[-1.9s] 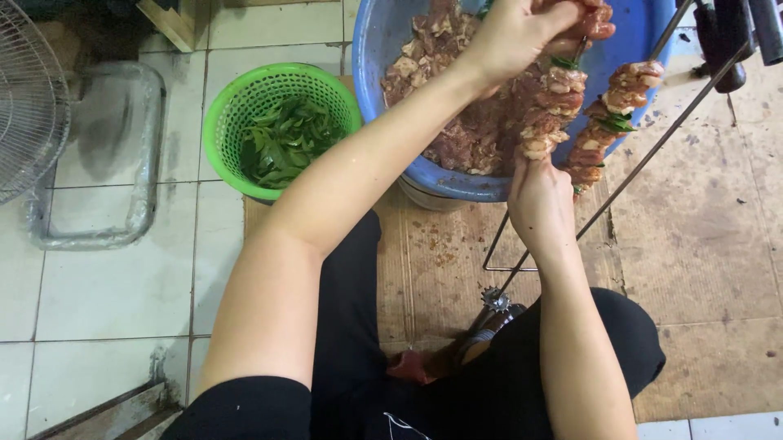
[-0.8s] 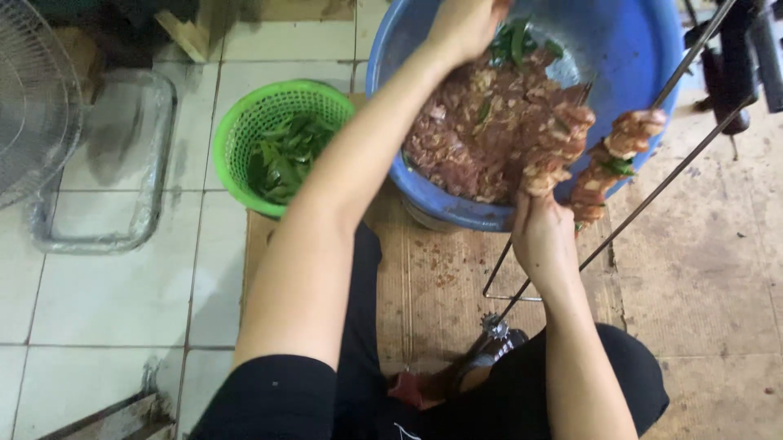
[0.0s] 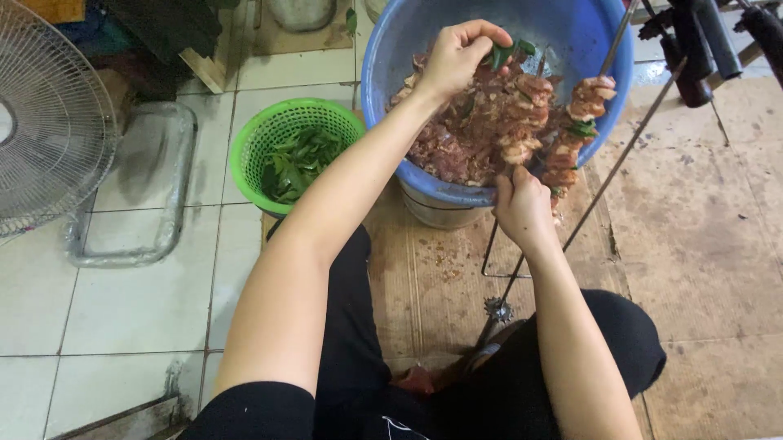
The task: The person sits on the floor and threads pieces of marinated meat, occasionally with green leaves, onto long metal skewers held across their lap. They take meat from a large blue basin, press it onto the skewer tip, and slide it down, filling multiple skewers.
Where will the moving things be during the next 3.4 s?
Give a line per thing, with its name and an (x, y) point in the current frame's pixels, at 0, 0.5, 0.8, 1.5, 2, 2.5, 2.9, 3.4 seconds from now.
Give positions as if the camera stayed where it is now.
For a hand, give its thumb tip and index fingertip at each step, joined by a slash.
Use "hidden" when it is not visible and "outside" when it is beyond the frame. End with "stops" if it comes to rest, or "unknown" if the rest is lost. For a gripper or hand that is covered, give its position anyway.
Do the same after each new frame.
three-pronged metal skewer: (562, 159) (563, 157) (562, 159) (560, 164) (548, 188) (558, 184) (550, 176) (554, 170)
green leaf: (499, 54) (538, 44) (542, 60) (551, 65) (548, 72) (525, 115) (510, 144) (496, 138)
left hand: (493, 37)/(508, 38) (534, 49)/(549, 34) (535, 57)/(560, 52) (543, 60)/(562, 47) (540, 58)/(557, 51) (515, 101)/(527, 115) (497, 146)/(513, 150) (512, 166)/(504, 151)
right hand: (501, 176)/(511, 186) (501, 176)/(512, 186) (498, 177)/(511, 188) (500, 178)/(509, 189) (476, 242)/(528, 240) (491, 234)/(543, 226) (486, 230)/(542, 220) (485, 225)/(533, 222)

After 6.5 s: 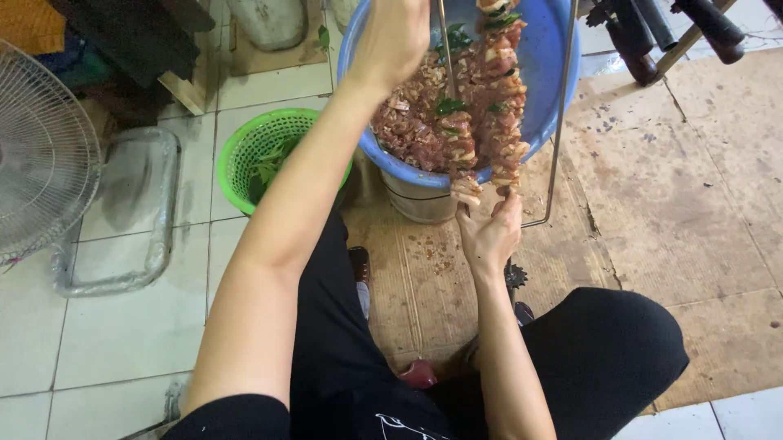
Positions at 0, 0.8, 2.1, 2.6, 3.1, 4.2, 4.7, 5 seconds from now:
three-pronged metal skewer: (504, 128) (515, 126) (517, 131) (511, 129) (537, 157) (503, 137) stops
green leaf: (450, 106) (466, 82) (447, 102) (447, 102) hidden hidden hidden hidden
fatty meat piece: hidden (470, 67) (451, 90) (452, 92) hidden hidden hidden hidden
pale strip of fat: hidden hidden hidden hidden hidden (477, 45) (478, 55) (469, 79)
right hand: (463, 201)/(503, 187) (463, 193)/(506, 183) (462, 197)/(509, 188) (469, 197)/(510, 192) (475, 213)/(514, 206) (469, 119)/(475, 108) (463, 112)/(467, 111) (465, 113)/(467, 117)

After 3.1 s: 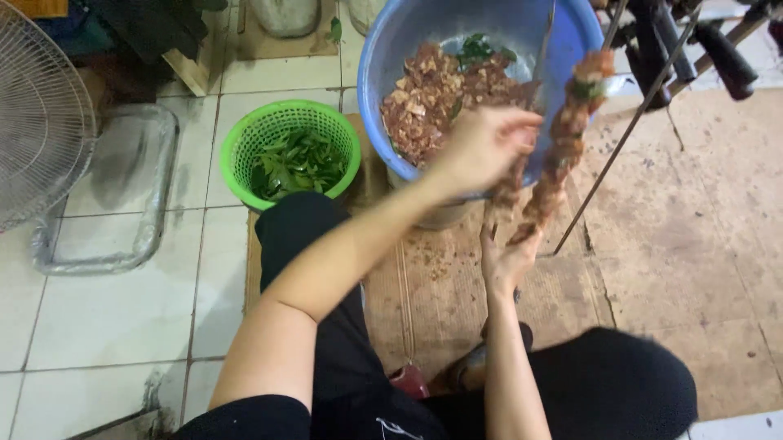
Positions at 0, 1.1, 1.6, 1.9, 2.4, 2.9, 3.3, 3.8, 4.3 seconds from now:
three-pronged metal skewer: (557, 171) (531, 151) (531, 146) stops
pale strip of fat: hidden (511, 53) (513, 65) (502, 88) stops
marinated meat piece: hidden hidden hidden hidden hidden hidden hidden (449, 110) (476, 50)
left hand: (525, 138)/(535, 118) (499, 59)/(516, 47) (494, 66)/(522, 51) (465, 74)/(469, 55) (443, 109)/(440, 111) (414, 104)/(414, 104) (424, 110)/(428, 109) (448, 128)/(455, 115) (475, 48)/(486, 32)
right hand: (489, 222)/(529, 218) (498, 129)/(505, 119) (493, 122)/(496, 120) stops

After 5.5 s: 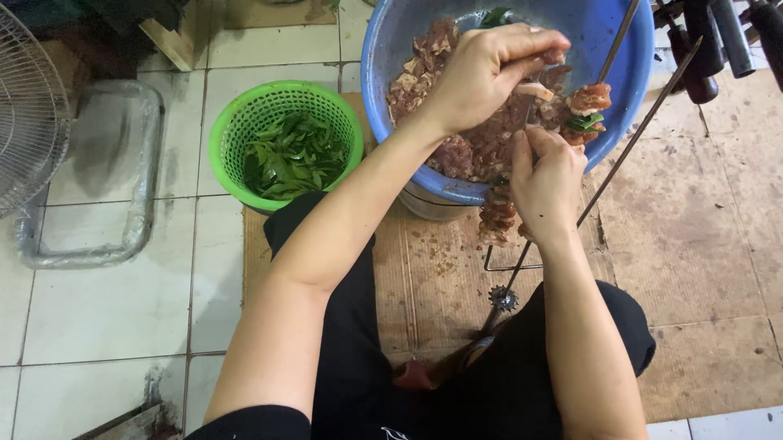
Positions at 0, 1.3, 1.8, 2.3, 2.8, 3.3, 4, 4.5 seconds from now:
pale strip of fat: (535, 90) hidden (521, 124) (519, 121) (526, 126) (531, 127) stops
marinated meat piece: (547, 55) (539, 108) (524, 105) (521, 103) (527, 107) (531, 107) (540, 113) (538, 114)
green leaf: hidden hidden (493, 21) (499, 12) (502, 58) (542, 40) (533, 92) (532, 93)
marinated meat piece: hidden hidden hidden hidden hidden hidden (425, 74) (472, 60)
left hand: (543, 61)/(568, 38) (533, 93)/(553, 89) (488, 16)/(489, 3) (486, 20)/(487, 11) (496, 41)/(503, 49) (540, 43)/(562, 26) (423, 72)/(428, 76) (475, 62)/(487, 57)
right hand: (520, 132)/(522, 138) (522, 138)/(525, 148) (515, 135)/(518, 145) (513, 134)/(517, 145) (520, 139)/(524, 149) (524, 140)/(526, 147) (525, 144)/(530, 159) (524, 146)/(528, 156)

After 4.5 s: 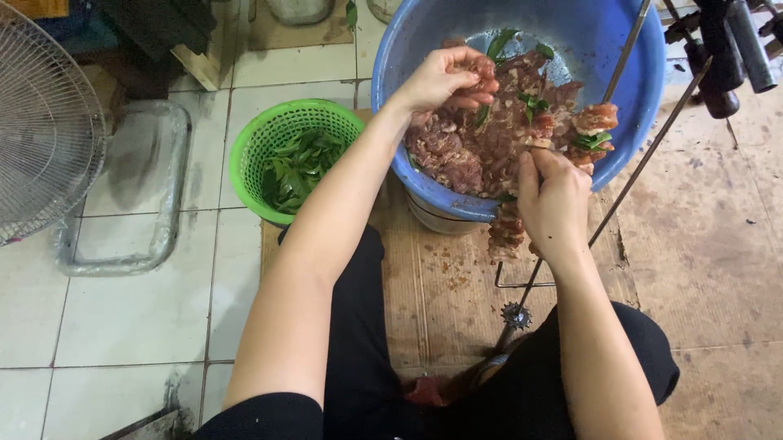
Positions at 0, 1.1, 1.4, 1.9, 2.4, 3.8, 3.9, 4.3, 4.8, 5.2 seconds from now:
marinated meat piece: (538, 125) (538, 127) (540, 127) (541, 125) (534, 131) (537, 139) (538, 140) (542, 145) (554, 148) (555, 141)
green leaf: (532, 105) (532, 107) (534, 108) (536, 106) (527, 117) (535, 126) (540, 134) (537, 132) (550, 136) (551, 128)
marinated meat piece: (477, 73) (442, 93) (480, 58) (550, 64) (546, 87) (547, 101) (548, 120) (541, 114) (553, 117) (553, 111)
marinated meat piece: hidden hidden hidden hidden hidden hidden hidden (463, 59) (483, 62) (557, 67)
left hand: (480, 75)/(492, 70) (447, 103)/(442, 97) (477, 45)/(476, 48) (550, 57)/(563, 51) (522, 89)/(551, 72) (535, 110)/(559, 87) (527, 118)/(555, 108) (463, 71)/(468, 72) (476, 59)/(494, 46) (552, 57)/(579, 40)

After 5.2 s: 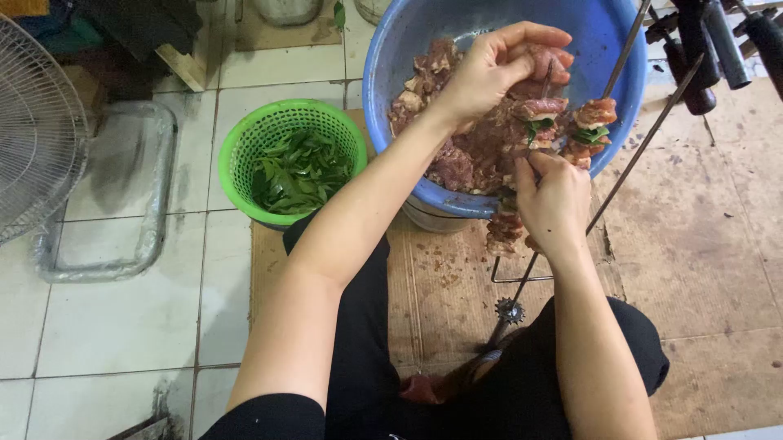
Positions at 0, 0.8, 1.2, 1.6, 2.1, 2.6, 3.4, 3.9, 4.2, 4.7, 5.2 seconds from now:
green leaf: (538, 126) (537, 133) (530, 129) (530, 125) (534, 128) (536, 131) (532, 131) (536, 128) (535, 126) (534, 127) (544, 108)
marinated meat piece: (543, 66) (539, 102) (532, 98) (534, 93) (541, 97) (543, 106) (538, 107) (540, 104) (539, 102) hidden hidden
green leaf: (492, 43) (492, 43) (488, 39) (500, 44) (559, 69) (545, 94) (538, 95) (544, 91) (544, 92) hidden hidden
marinated meat piece: hidden hidden hidden hidden hidden hidden (465, 65) (533, 45) (550, 58) (553, 95) (557, 69)
left hand: (538, 56)/(564, 39) (471, 11)/(475, 8) (472, 46)/(473, 33) (490, 32)/(500, 25) (542, 62)/(567, 39) (460, 50)/(467, 40) (473, 62)/(472, 57) (526, 33)/(543, 22) (539, 48)/(555, 39) (544, 97)/(566, 70) (546, 69)/(557, 76)
right hand: (521, 161)/(526, 168) (521, 163)/(528, 172) (514, 158)/(520, 167) (514, 155)/(522, 170) (519, 160)/(524, 170) (518, 162)/(524, 174) (516, 163)/(525, 180) (519, 161)/(525, 176) (518, 159)/(523, 174) (522, 158)/(528, 169) (483, 252)/(545, 240)

